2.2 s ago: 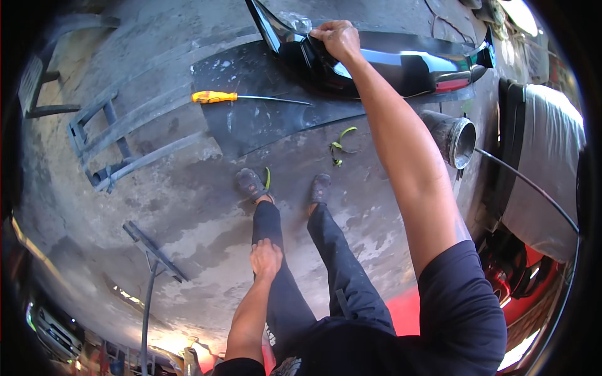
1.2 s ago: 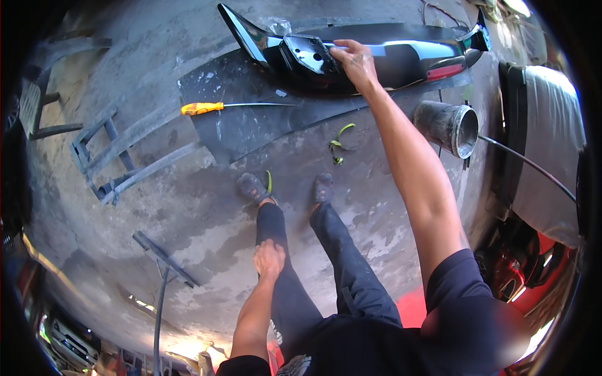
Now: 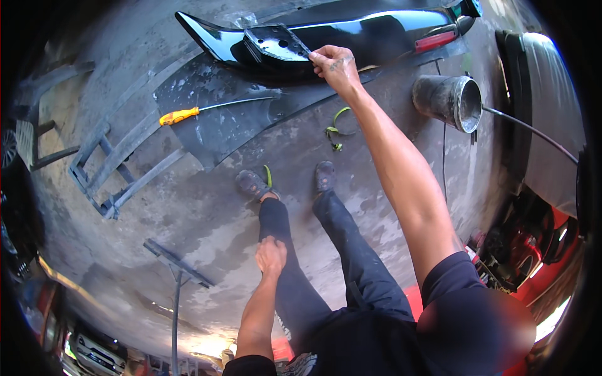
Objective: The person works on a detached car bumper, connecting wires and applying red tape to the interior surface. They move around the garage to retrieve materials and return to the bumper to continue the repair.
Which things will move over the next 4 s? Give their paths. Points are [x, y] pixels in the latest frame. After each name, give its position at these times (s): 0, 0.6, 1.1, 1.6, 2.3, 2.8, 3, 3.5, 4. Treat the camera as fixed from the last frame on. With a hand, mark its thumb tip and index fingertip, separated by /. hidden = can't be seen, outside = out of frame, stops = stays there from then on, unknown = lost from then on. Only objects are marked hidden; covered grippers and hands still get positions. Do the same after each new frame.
right hand: [311, 55]/[311, 57] [310, 53]/[313, 47] [314, 54]/[314, 52] [308, 49]/[314, 52] [311, 50]/[313, 49] [312, 45]/[315, 46] [311, 48]/[312, 52] [313, 73]/[307, 52] [285, 122]/[271, 102]

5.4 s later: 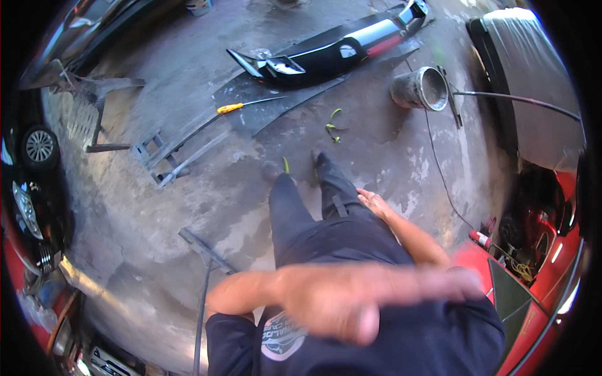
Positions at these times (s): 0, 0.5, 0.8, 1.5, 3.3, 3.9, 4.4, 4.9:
roll of red double-sided tape: hidden hidden hidden hidden [304, 351] [271, 301] [296, 181] [331, 154]
right hand: [356, 195]/[355, 189] [355, 166]/[353, 163] [348, 153]/[345, 150] [361, 151]/[358, 147] [314, 130]/[313, 127] [282, 214]/[270, 208] [320, 187]/[308, 177] [354, 162]/[340, 153]

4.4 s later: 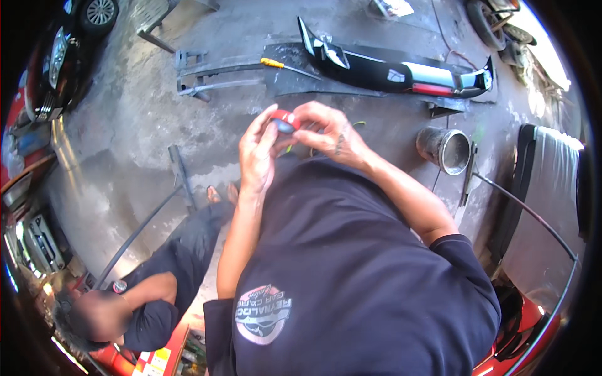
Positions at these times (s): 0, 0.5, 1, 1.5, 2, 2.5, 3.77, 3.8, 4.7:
roll of red double-sided tape: [284, 121] [323, 113] [331, 110] [325, 112] [323, 118] [328, 123] [338, 120] [337, 118] [340, 67]
left hand: [274, 124]/[277, 108] [306, 101]/[321, 97] [321, 105]/[324, 96] [306, 103]/[321, 98] [307, 108]/[321, 102] [312, 109]/[322, 106] [350, 127]/[338, 105] [350, 125]/[338, 104] [329, 59]/[331, 65]
right hand: [299, 135]/[295, 124] [337, 127]/[330, 115] [344, 120]/[336, 112] [342, 122]/[336, 108] [343, 132]/[333, 117] [341, 133]/[332, 115] [356, 123]/[357, 116] [355, 121]/[356, 115] [346, 70]/[348, 70]

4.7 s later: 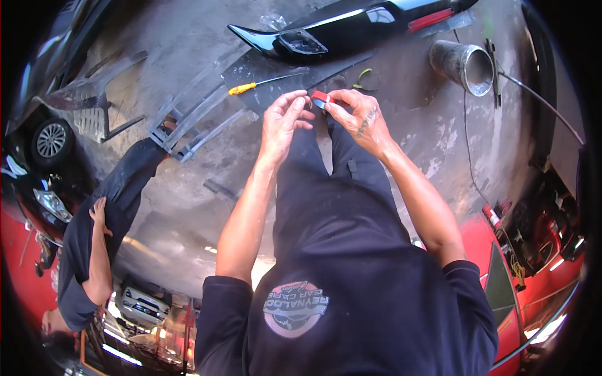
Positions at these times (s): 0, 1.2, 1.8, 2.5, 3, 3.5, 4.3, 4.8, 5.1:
roll of red double-sided tape: [321, 100] [311, 68] [302, 61] [300, 52] stops
left hand: [303, 99]/[308, 94] [280, 46]/[279, 48] [279, 43]/[279, 44] [281, 36]/[280, 36] stops
right hand: [331, 106]/[332, 98] [315, 73]/[312, 62] [313, 72]/[308, 63] [313, 64]/[308, 56] stops

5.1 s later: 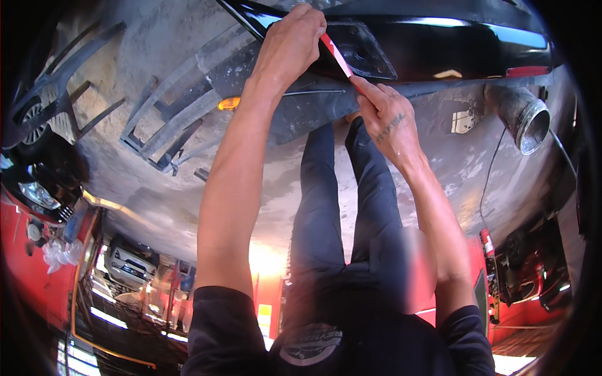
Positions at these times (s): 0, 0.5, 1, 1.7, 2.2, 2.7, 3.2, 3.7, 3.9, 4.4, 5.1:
left hand: [320, 27]/[321, 25] [314, 25]/[318, 21] [325, 34]/[318, 22] [337, 46]/[320, 26] [337, 57]/[321, 34] [334, 56]/[333, 52] [337, 61]/[335, 52] [337, 61]/[334, 53] [339, 62]/[334, 53] [343, 65]/[335, 53] [347, 66]/[336, 56]
right hand: [368, 99]/[358, 81] [369, 97]/[361, 78] [374, 96]/[361, 76] [373, 101]/[360, 79] [373, 102]/[360, 79] [376, 103]/[361, 77] [372, 102]/[362, 81] [376, 101]/[369, 80] [378, 104]/[368, 76] [381, 107]/[366, 74] [389, 97]/[373, 67]

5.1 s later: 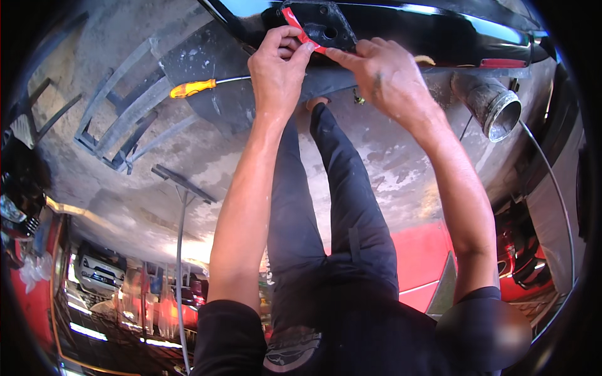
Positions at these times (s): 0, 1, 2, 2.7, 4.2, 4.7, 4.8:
roll of red double-sided tape: [320, 50] [333, 52] [334, 53] [335, 54] [348, 55] stops
left hand: [312, 47]/[301, 36] [306, 43]/[298, 34] [319, 49]/[301, 35] [327, 51]/[299, 33] [313, 77]/[328, 55] [316, 82]/[333, 58] [315, 82]/[332, 58]
right hand: [357, 79]/[341, 48] [375, 75]/[357, 51] [375, 75]/[355, 55] [374, 70]/[347, 53] [390, 67]/[364, 55] [384, 68]/[361, 54] [383, 68]/[362, 54]

